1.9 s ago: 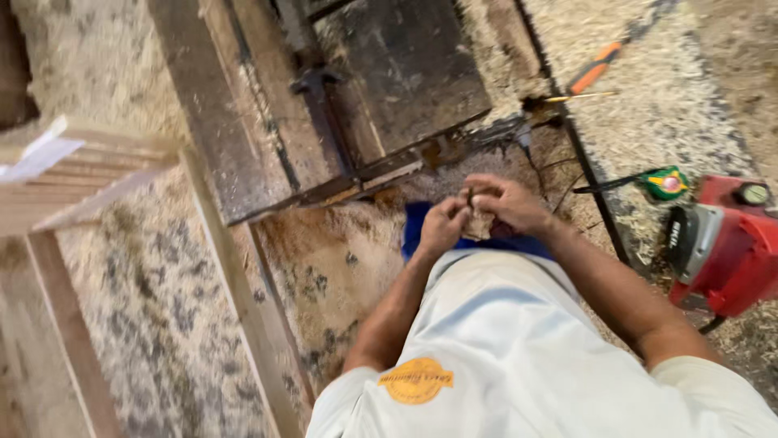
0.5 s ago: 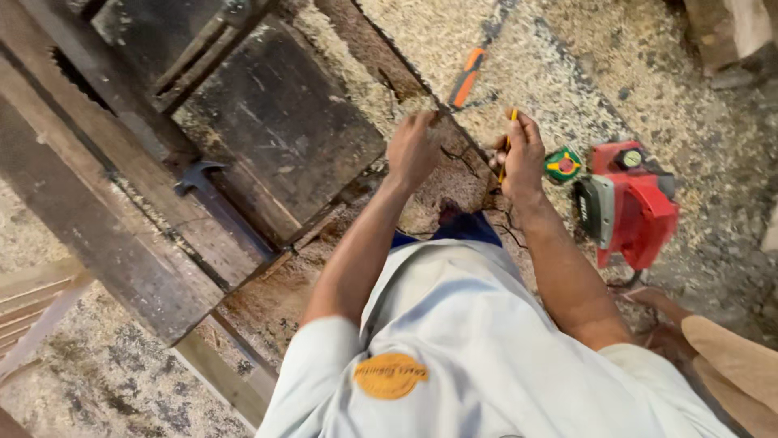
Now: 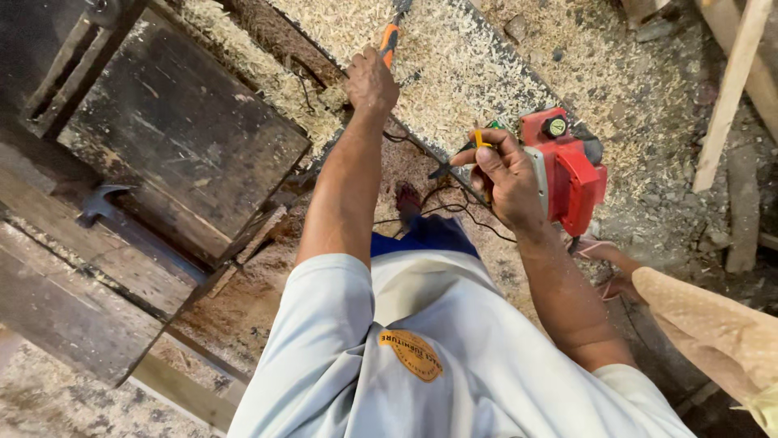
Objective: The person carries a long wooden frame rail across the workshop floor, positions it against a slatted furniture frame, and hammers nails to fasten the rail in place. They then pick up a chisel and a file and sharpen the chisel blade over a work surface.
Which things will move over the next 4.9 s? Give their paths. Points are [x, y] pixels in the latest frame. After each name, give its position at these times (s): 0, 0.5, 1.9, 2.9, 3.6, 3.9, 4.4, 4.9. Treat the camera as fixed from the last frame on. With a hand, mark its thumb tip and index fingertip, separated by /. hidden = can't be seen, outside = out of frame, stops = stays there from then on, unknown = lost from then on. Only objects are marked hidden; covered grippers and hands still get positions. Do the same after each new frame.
orange-handled chisel: [393, 29] [324, 146] [265, 261] [273, 250] [272, 250] [271, 250] [271, 247] [275, 254]
yellow pencil: [483, 152] [407, 182] [281, 216] [299, 229] hidden hidden hidden hidden
left hand: [384, 81]/[369, 59] [334, 192]/[335, 178] [280, 240]/[244, 226] [282, 230]/[257, 214] stops
right hand: [483, 148]/[475, 139] [408, 161]/[394, 158] [267, 198]/[266, 206] [272, 204]/[267, 209] [270, 205]/[265, 205] [269, 204]/[263, 205] [263, 205]/[260, 209] [268, 203]/[259, 202]

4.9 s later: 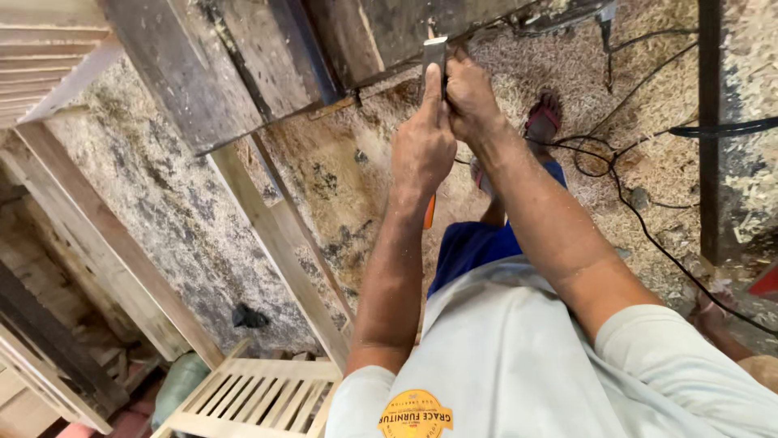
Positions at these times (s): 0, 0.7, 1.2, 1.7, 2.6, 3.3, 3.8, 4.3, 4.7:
right hand: [440, 52]/[430, 44] [441, 45]/[430, 45] [436, 54]/[428, 60] [445, 56]/[438, 53] [440, 52]/[430, 52] [440, 67]/[435, 72] [429, 67]/[424, 64] [444, 49]/[428, 53] [443, 50]/[433, 52]

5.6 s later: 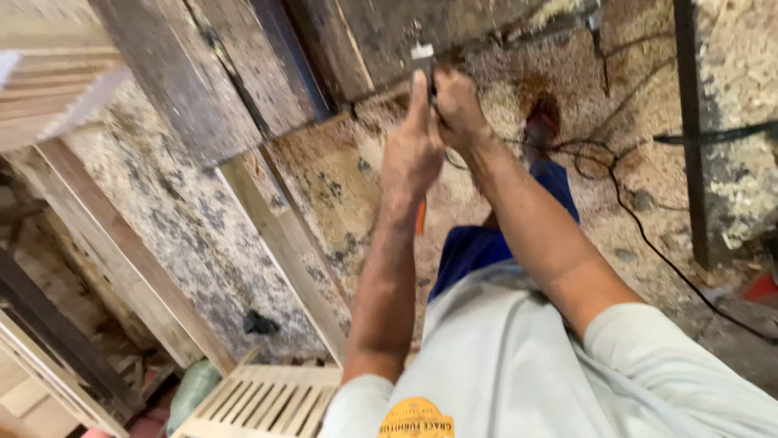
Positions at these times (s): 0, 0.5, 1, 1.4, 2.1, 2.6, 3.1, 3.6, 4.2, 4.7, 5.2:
right hand: [427, 56]/[419, 63] [433, 62]/[424, 70] [433, 64]/[423, 74] [430, 59]/[422, 67] [434, 70]/[428, 73] [435, 65]/[424, 75] [430, 62]/[423, 72] [431, 72]/[427, 78] [433, 62]/[424, 65] [434, 73]/[427, 76] [435, 63]/[420, 68]

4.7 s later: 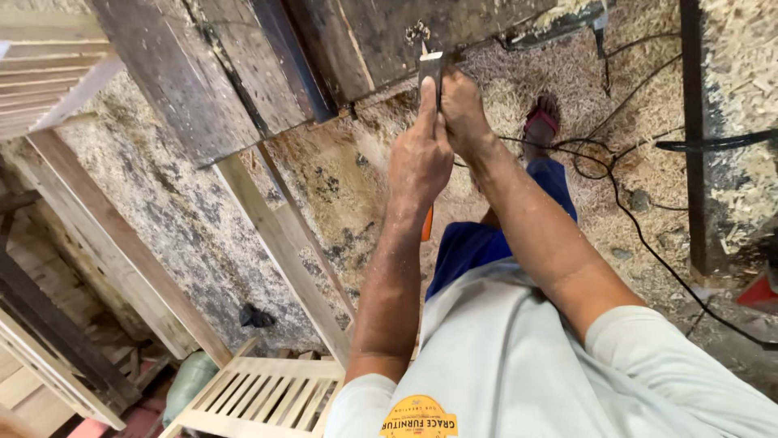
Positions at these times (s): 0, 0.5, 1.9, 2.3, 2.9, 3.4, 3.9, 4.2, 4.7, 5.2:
orange-handled chisel: [428, 141] [425, 126] [428, 140] [426, 125] [432, 132] [432, 124] [432, 139] [429, 138] [427, 141] [422, 129]
left hand: [440, 115]/[423, 74] [435, 103]/[417, 67] [438, 112]/[422, 74] [441, 95]/[421, 56] [442, 111]/[425, 76] [444, 99]/[423, 59] [443, 105]/[422, 65] [440, 107]/[423, 69] [439, 106]/[420, 67] [437, 101]/[417, 59]

